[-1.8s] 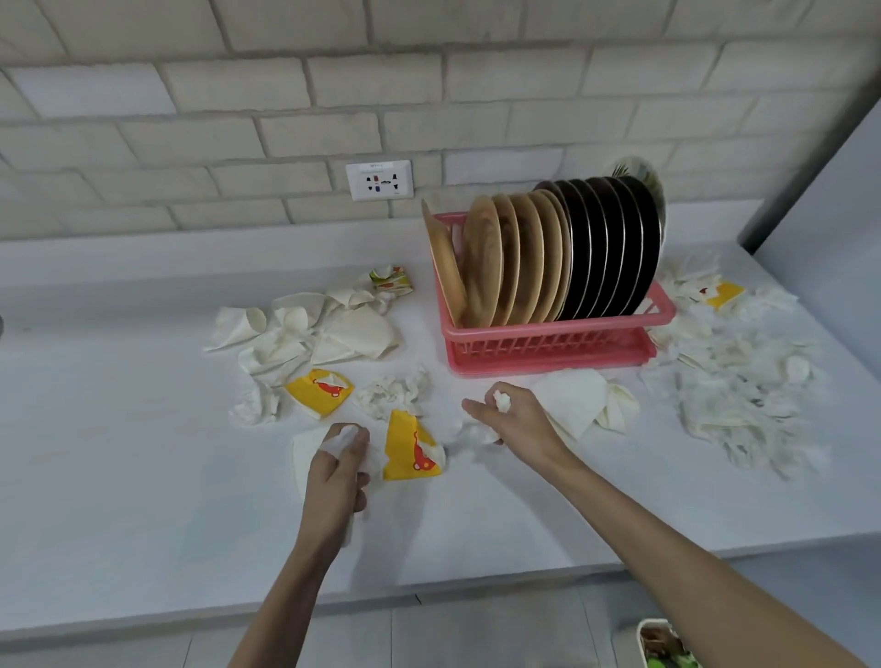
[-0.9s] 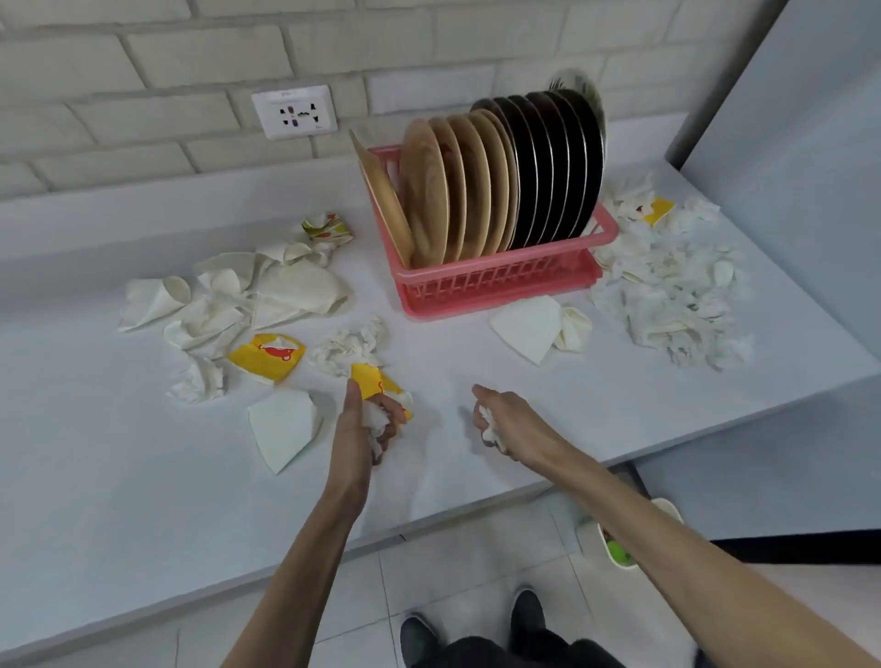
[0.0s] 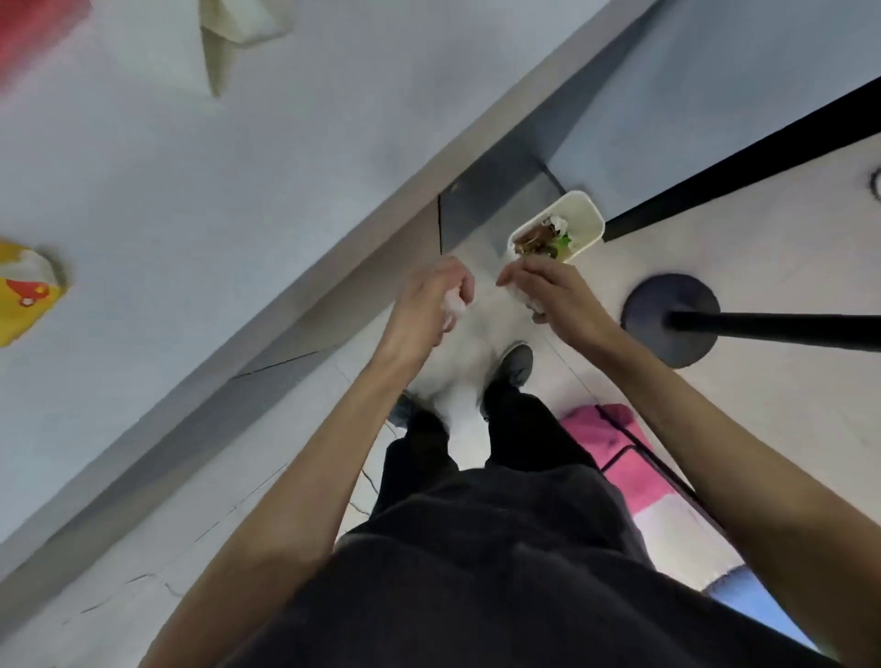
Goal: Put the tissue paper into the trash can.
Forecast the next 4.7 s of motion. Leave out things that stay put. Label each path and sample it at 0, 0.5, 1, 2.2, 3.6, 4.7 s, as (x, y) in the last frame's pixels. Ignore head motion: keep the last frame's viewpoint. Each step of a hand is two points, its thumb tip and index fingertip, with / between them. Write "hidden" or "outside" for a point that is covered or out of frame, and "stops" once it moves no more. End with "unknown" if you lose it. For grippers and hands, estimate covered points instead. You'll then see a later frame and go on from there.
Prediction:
crumpled white tissue: (453, 303) (544, 262) (540, 262) hidden (545, 232) hidden
crumpled white tissue: (524, 295) (589, 270) (568, 291) (555, 245) (551, 226) hidden
left hand: (459, 282)/(470, 301) (533, 265)/(560, 257) (538, 264)/(539, 259) (534, 239)/(541, 243) (520, 253)/(531, 255) (371, 327)/(390, 317)
right hand: (517, 273)/(499, 287) (587, 273)/(582, 251) (565, 286)/(566, 284) (550, 245)/(555, 234) (556, 252)/(546, 251) (439, 289)/(416, 302)

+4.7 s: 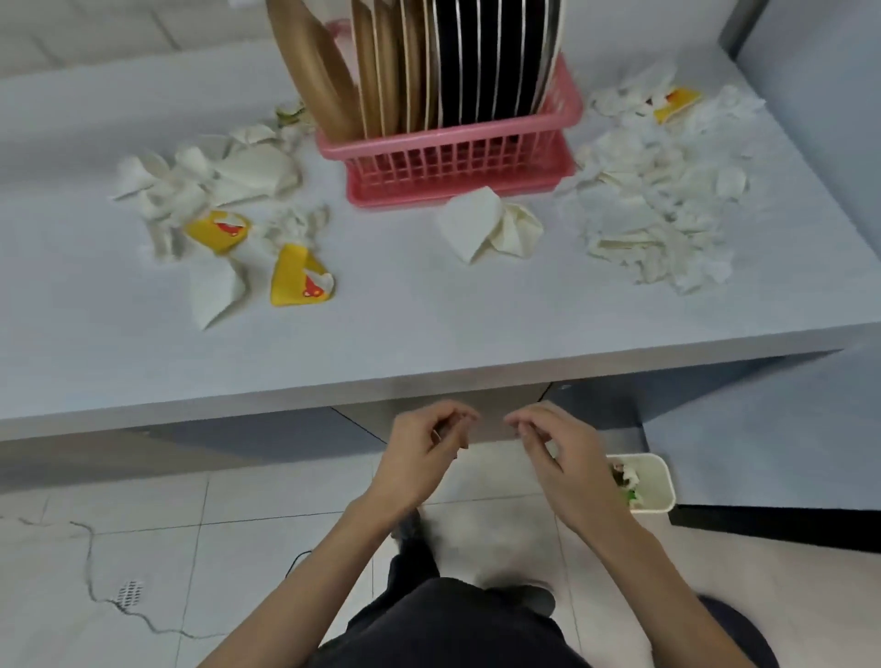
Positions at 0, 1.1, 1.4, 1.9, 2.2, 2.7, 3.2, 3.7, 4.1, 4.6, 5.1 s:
ragged white tissue: (278, 230) (267, 226) (264, 225) (212, 180) (195, 201) (133, 218) (76, 230) (33, 264) hidden hidden hidden
ragged white tissue: (308, 222) (276, 210) (284, 215) (281, 192) (279, 191) (248, 180) (221, 201) (166, 214) hidden hidden hidden
small white tissue wad: (161, 240) (161, 240) (161, 240) (161, 240) (161, 240) (161, 240) (161, 240) (161, 240) (161, 240) (145, 262) (124, 259)
flattened white paper cup: (215, 289) (215, 289) (215, 289) (215, 289) (215, 289) (219, 278) (193, 276) (202, 290) stops
left hand: (465, 422)/(481, 423) (254, 248)/(284, 205) (262, 235)/(278, 215) (217, 203)/(227, 187) (197, 208)/(212, 223) (173, 257)/(189, 244) (132, 257)/(141, 275) (90, 270)/(107, 264) (41, 263)/(32, 318) (33, 305)/(26, 357) (47, 298)/(30, 344)
right hand: (523, 426)/(503, 424) (298, 234)/(295, 195) (304, 235)/(304, 211) (309, 211)/(310, 210) (309, 212)/(287, 200) (246, 205)/(281, 212) (214, 225)/(268, 234) (169, 230)/(219, 240) (133, 215)/(128, 209) (153, 244)/(135, 244) (89, 265)/(106, 247)

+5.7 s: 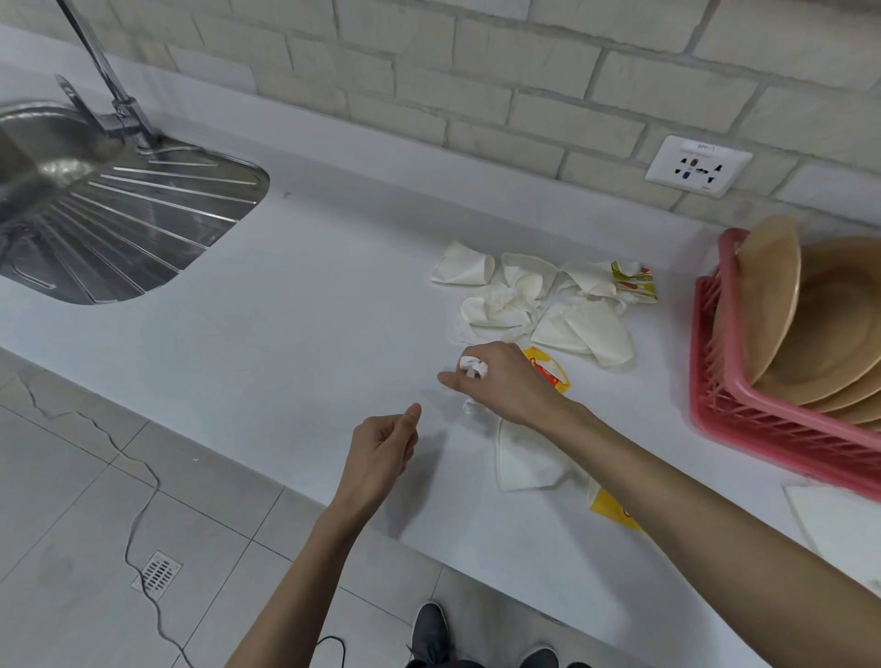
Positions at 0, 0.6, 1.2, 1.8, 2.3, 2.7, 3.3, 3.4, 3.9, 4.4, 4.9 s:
small white tissue wad: (474, 375) (475, 386) (488, 378) (672, 493) outside outside outside outside outside outside outside
left hand: (418, 406)/(389, 450) (421, 407)/(396, 454) (428, 399)/(434, 427) (602, 459)/(563, 497) outside outside outside outside outside outside outside
right hand: (445, 373)/(470, 388) (455, 381)/(479, 399) (480, 379)/(462, 374) (631, 469)/(649, 518) outside outside outside outside outside outside outside

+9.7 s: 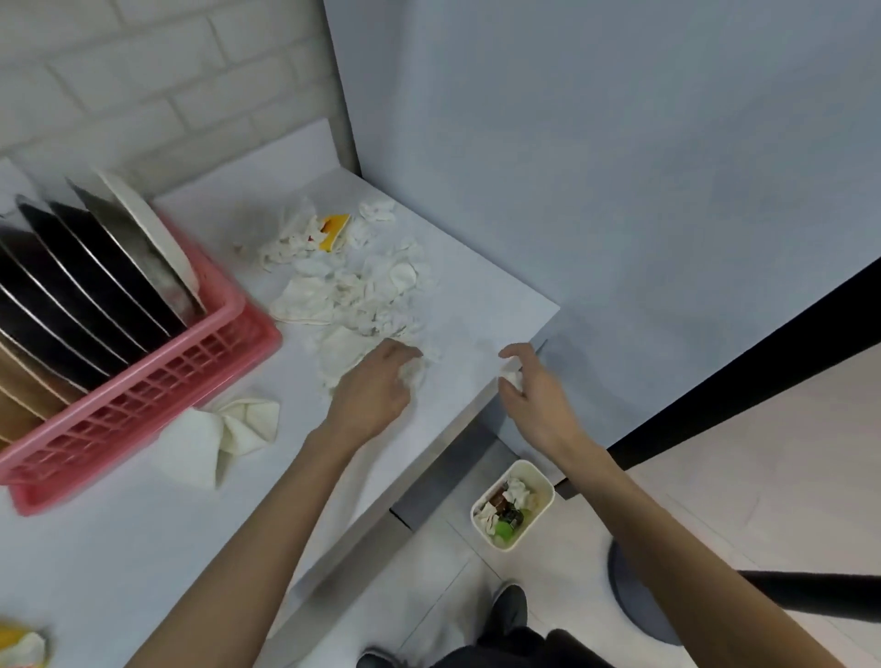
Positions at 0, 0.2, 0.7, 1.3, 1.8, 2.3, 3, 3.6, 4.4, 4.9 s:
long crumpled white tissue: (511, 372) (525, 384) (543, 393) (550, 404) (568, 484) (580, 568) (546, 515) (535, 500) (507, 496) (507, 496)
small white tissue scrap: (413, 369) (426, 364) (447, 364) (478, 364) (517, 455) (525, 511) (513, 513) (501, 513) stops
left hand: (403, 387)/(419, 355) (421, 378)/(442, 335) (453, 346)/(460, 345) (467, 364)/(480, 357) (521, 445)/(532, 453) (515, 522)/(530, 522) (506, 518)/(516, 508) (512, 488)/(517, 485) (498, 484)/(503, 478) (489, 486)/(494, 478)
right hand: (504, 377)/(498, 361) (512, 381)/(506, 394) (524, 385)/(521, 401) (549, 402)/(529, 399) (563, 479)/(560, 466) (567, 537)/(565, 535) (544, 507)/(545, 502) (537, 486)/(535, 488) (512, 491)/(511, 489) (514, 506)/(509, 500)

